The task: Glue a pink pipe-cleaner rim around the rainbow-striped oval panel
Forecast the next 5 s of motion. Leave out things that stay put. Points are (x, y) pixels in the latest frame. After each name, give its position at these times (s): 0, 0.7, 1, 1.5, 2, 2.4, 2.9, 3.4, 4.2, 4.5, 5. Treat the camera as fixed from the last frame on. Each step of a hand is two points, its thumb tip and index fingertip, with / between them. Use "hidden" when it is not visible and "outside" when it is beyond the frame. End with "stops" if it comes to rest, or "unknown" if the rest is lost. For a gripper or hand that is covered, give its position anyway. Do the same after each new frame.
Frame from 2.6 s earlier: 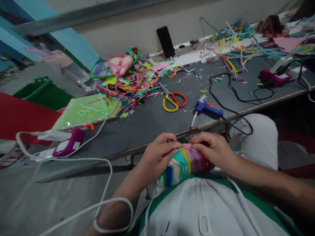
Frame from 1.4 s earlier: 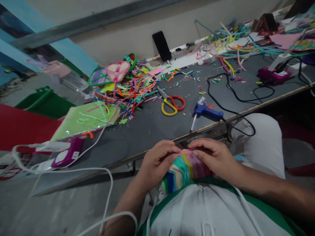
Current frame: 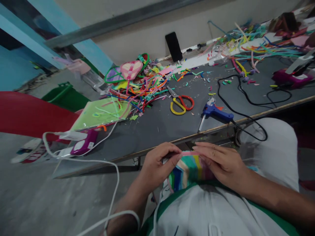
rainbow-striped oval panel: (190, 168) (190, 168) (190, 168) (189, 168) (190, 168) (191, 168) (191, 167) (195, 168) (201, 169) (199, 169) (198, 169)
pink pipe cleaner: (188, 153) (188, 154) (188, 155) (186, 153) (183, 148) (184, 153) (188, 153) (199, 152) (203, 155) (201, 155) (200, 155)
left hand: (180, 155)/(181, 154) (177, 154)/(180, 154) (176, 158)/(179, 157) (173, 156)/(175, 156) (168, 149)/(171, 148) (167, 160)/(170, 158) (175, 159)/(181, 153) (181, 160)/(194, 153) stops
right hand: (207, 156)/(193, 150) (212, 157)/(196, 155) (212, 159)/(196, 156) (210, 157)/(197, 156) (210, 156)/(198, 155) (212, 156)/(199, 155) (214, 157)/(198, 155) (210, 157)/(203, 151) (217, 158)/(211, 154) (217, 159)/(210, 157) (214, 161)/(206, 148)

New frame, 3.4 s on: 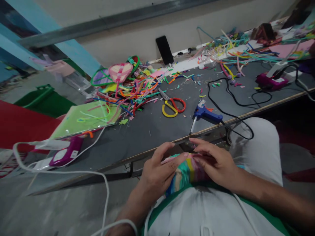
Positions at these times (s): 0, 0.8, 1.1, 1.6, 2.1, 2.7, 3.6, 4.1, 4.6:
rainbow-striped oval panel: (187, 170) (192, 171) (190, 171) (189, 171) (185, 174) (186, 174) (190, 173) (189, 173) (192, 175)
pink pipe cleaner: (190, 155) (194, 157) (192, 157) (191, 157) (181, 161) (182, 163) (191, 157) (189, 159) (190, 164)
blue hot glue gun: (203, 112) (203, 112) (203, 112) (203, 112) (203, 112) (203, 112) (204, 113) (203, 103) (223, 134)
left hand: (172, 164)/(186, 156) (172, 163)/(186, 157) (173, 162)/(185, 157) (174, 163)/(186, 157) (169, 166)/(172, 159) (167, 171)/(172, 169) (167, 169)/(173, 165) (169, 172)/(173, 168) (170, 179)/(179, 172)
right hand: (201, 158)/(194, 153) (207, 159)/(201, 155) (208, 160)/(201, 159) (205, 162)/(197, 150) (209, 166)/(192, 160) (209, 165)/(192, 161) (215, 120)/(210, 105) (209, 112)/(205, 101) (218, 155)/(215, 157)

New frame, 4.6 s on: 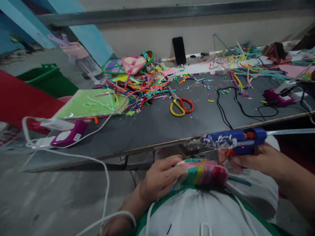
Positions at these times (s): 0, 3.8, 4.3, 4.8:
blue hot glue gun: (235, 140) (246, 156) (245, 158) (238, 156)
left hand: (176, 175)/(186, 170) (183, 176)/(187, 176) (183, 176)/(189, 174) (184, 174)/(189, 174)
right hand: (229, 158)/(224, 160) (236, 175)/(234, 170) (237, 177)/(237, 172) (232, 180)/(235, 172)

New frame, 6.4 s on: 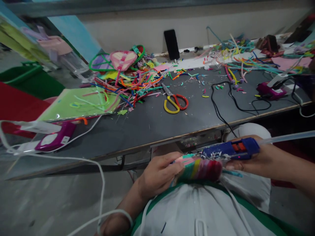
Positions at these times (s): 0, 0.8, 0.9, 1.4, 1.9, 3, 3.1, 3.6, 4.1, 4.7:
pink pipe cleaner: (187, 161) (188, 161) (186, 162) (187, 161) (189, 159) (193, 157) (192, 156) (191, 153) stops
blue hot glue gun: (231, 149) (229, 151) (226, 151) (229, 151) (234, 150) (239, 143) (234, 143) (220, 139) (211, 140) (208, 140)
left hand: (180, 172)/(185, 170) (179, 170)/(185, 170) (178, 170)/(185, 170) (178, 172)/(184, 170) (174, 171)/(182, 168) (171, 167)/(179, 164) (171, 166)/(179, 163) (174, 155)/(173, 155) (176, 153)/(172, 153) (174, 155)/(181, 154)
right hand: (225, 169)/(224, 163) (223, 174)/(224, 165) (220, 173)/(221, 164) (224, 170)/(223, 164) (228, 169)/(228, 161) (228, 159)/(224, 151) (221, 158)/(221, 151) (205, 150)/(207, 149) (201, 150)/(200, 149) (199, 152)/(199, 152)

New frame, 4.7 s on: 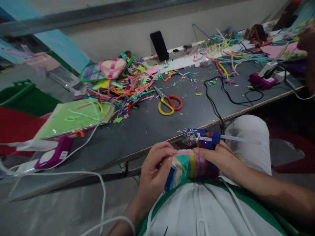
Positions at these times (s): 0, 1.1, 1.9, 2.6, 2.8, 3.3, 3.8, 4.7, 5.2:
rainbow-striped oval panel: (189, 166) (190, 167) (193, 167) (192, 168) (193, 170) (196, 175) (207, 181) (203, 181) (204, 185)
pink pipe cleaner: (185, 152) (186, 154) (191, 155) (188, 155) (188, 157) (189, 160) (200, 159) (196, 157) (196, 162)
blue hot glue gun: (204, 138) (205, 139) (211, 139) (200, 138) (200, 140) (204, 142) (218, 137) (210, 136) (212, 140)
left hand: (170, 157)/(177, 155) (171, 160)/(178, 155) (175, 160)/(184, 156) (177, 161)/(185, 157) (177, 162)/(185, 158) (176, 165)/(183, 164) (185, 163)/(193, 163) (184, 162)/(190, 159) (188, 166)/(190, 166)
right hand: (195, 150)/(196, 150) (195, 152)/(196, 151) (200, 149)/(199, 154) (193, 153)/(196, 154) (194, 155)/(196, 155) (198, 159)/(199, 158) (209, 153)/(210, 155) (202, 159)/(206, 155) (202, 162)/(204, 160)

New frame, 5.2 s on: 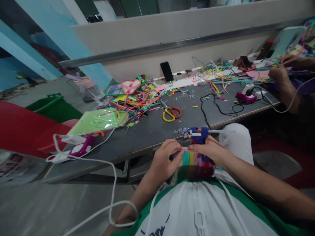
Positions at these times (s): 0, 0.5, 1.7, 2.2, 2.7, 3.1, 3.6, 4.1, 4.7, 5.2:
blue hot glue gun: (197, 134) (196, 134) (192, 131) (192, 131) (193, 133) stops
right hand: (189, 148)/(192, 148) (190, 149)/(192, 148) (189, 147)/(189, 142) (188, 148)/(189, 144) (189, 151)/(189, 146) (188, 150)/(189, 146) (188, 151)/(189, 146) (190, 147)/(191, 144) stops

